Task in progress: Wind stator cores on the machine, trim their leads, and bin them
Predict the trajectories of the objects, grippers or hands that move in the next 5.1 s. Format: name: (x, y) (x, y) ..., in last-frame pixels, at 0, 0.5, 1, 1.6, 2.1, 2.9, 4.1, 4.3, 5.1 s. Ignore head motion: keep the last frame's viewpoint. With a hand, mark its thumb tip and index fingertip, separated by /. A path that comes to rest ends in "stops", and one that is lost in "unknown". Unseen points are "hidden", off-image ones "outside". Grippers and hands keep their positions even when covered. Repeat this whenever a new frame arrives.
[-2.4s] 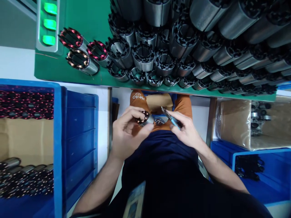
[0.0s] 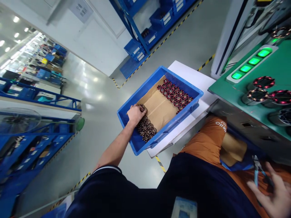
blue-handled wire cutters: hidden (250, 171) (274, 201) outside outside outside (254, 177) (249, 174) (240, 179)
copper-wound stator: (256, 97) (256, 97) (274, 123) outside outside outside (144, 111) (149, 112) hidden
left hand: (146, 111)/(143, 111) (209, 108)/(208, 102) (284, 133)/(278, 132) outside outside outside (149, 115)/(146, 115) (155, 113)/(152, 111) (278, 89)/(263, 90)

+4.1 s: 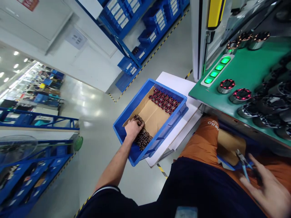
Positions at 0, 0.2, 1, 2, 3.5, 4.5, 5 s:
blue-handled wire cutters: (248, 170) (245, 169) (238, 175) outside outside (255, 166) (246, 160)
red-wound stator: (226, 87) (226, 87) (224, 85) (268, 172) (283, 167) (163, 116) (161, 111)
left hand: (143, 124)/(140, 124) (148, 122)/(144, 120) (233, 88)/(224, 91) outside/(279, 181) outside/(277, 168) (168, 117)/(165, 118) (168, 112)/(165, 111)

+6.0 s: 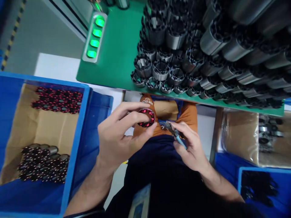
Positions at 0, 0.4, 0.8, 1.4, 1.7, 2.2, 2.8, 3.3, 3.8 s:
blue-handled wire cutters: (176, 134) (180, 134) (182, 138) (178, 128) (177, 131) (180, 132) (172, 120) (172, 123) (137, 124)
red-wound stator: (146, 117) (157, 124) (156, 127) (157, 115) (163, 117) (165, 117) (85, 118) (68, 124) hidden
left hand: (155, 122)/(149, 123) (168, 127)/(160, 127) (169, 128)/(161, 130) (161, 122)/(156, 119) (168, 122)/(163, 120) (171, 121)/(167, 120) (90, 120)/(90, 118) (79, 118)/(74, 118) (132, 156)/(106, 130)
right hand: (176, 140)/(166, 124) (180, 142)/(168, 122) (180, 143)/(168, 123) (176, 134)/(171, 114) (174, 133)/(172, 115) (174, 132)/(174, 116) (166, 128)/(168, 111) (164, 131)/(168, 117) (117, 142)/(120, 123)

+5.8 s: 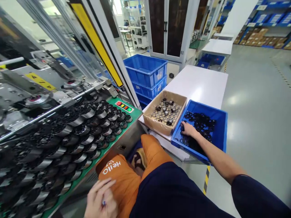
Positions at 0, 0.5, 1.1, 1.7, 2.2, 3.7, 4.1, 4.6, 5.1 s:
handful of black plastic end caps: (183, 127) (184, 126) (190, 120) (191, 116) (191, 115) (183, 112) stops
left hand: (111, 187)/(116, 183) (141, 154)/(143, 153) (166, 123)/(170, 122) (168, 120)/(164, 122) (174, 122)/(174, 121) (173, 108)/(178, 108) (173, 108)/(179, 108) (175, 107)/(179, 110) (180, 113)/(178, 114)
right hand: (180, 131)/(181, 126) (180, 127)/(183, 128) (187, 114)/(184, 115) (186, 117)/(188, 115) (186, 113)/(185, 113) (175, 113)/(176, 110) (175, 114)/(176, 110) (176, 115)/(177, 107) (178, 116)/(177, 110)

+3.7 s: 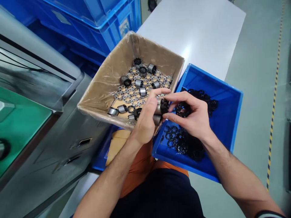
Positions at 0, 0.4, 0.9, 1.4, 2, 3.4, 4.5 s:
handful of black plastic end caps: (183, 109) (183, 110) (183, 109) (182, 118) (187, 112) (185, 105) (185, 109)
steel stator core: (156, 119) (157, 120) (160, 121) (162, 116) (164, 110) hidden hidden
steel stator core: hidden hidden hidden hidden hidden (146, 98) (166, 109)
left hand: (155, 95)/(169, 92) (158, 98)/(171, 94) (162, 98)/(172, 100) (174, 109)/(170, 111) (160, 93)/(170, 102) (154, 99)/(148, 88) (167, 98)/(172, 91)
right hand: (161, 114)/(165, 100) (161, 115)/(166, 101) (163, 115)/(167, 94) (169, 120)/(169, 109) (165, 120)/(179, 107) (169, 108)/(171, 97) (172, 107)/(170, 104)

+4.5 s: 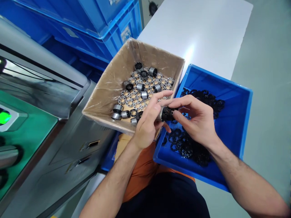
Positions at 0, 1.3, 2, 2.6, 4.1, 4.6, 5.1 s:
handful of black plastic end caps: (184, 113) (186, 115) (190, 111) (186, 116) hidden hidden (193, 107)
steel stator core: (165, 113) (164, 116) (161, 108) (164, 111) hidden hidden hidden
steel stator core: hidden hidden hidden hidden hidden (160, 90) (159, 107)
steel stator core: hidden hidden hidden hidden hidden (163, 100) (164, 109)
left hand: (165, 102)/(171, 94) (167, 100)/(177, 101) (157, 95)/(167, 105) (164, 100)/(169, 107) (156, 104)/(157, 105) (163, 90)/(167, 90) (185, 106)/(172, 107)
right hand: (171, 111)/(168, 108) (172, 112)/(167, 109) (170, 119)/(173, 101) (165, 120)/(161, 106) unknown

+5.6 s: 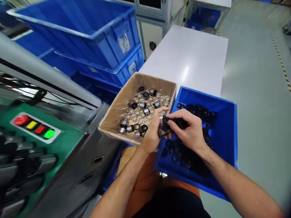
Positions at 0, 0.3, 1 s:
right hand: (168, 119)/(165, 117) (169, 119)/(167, 117) (169, 118)/(171, 121)

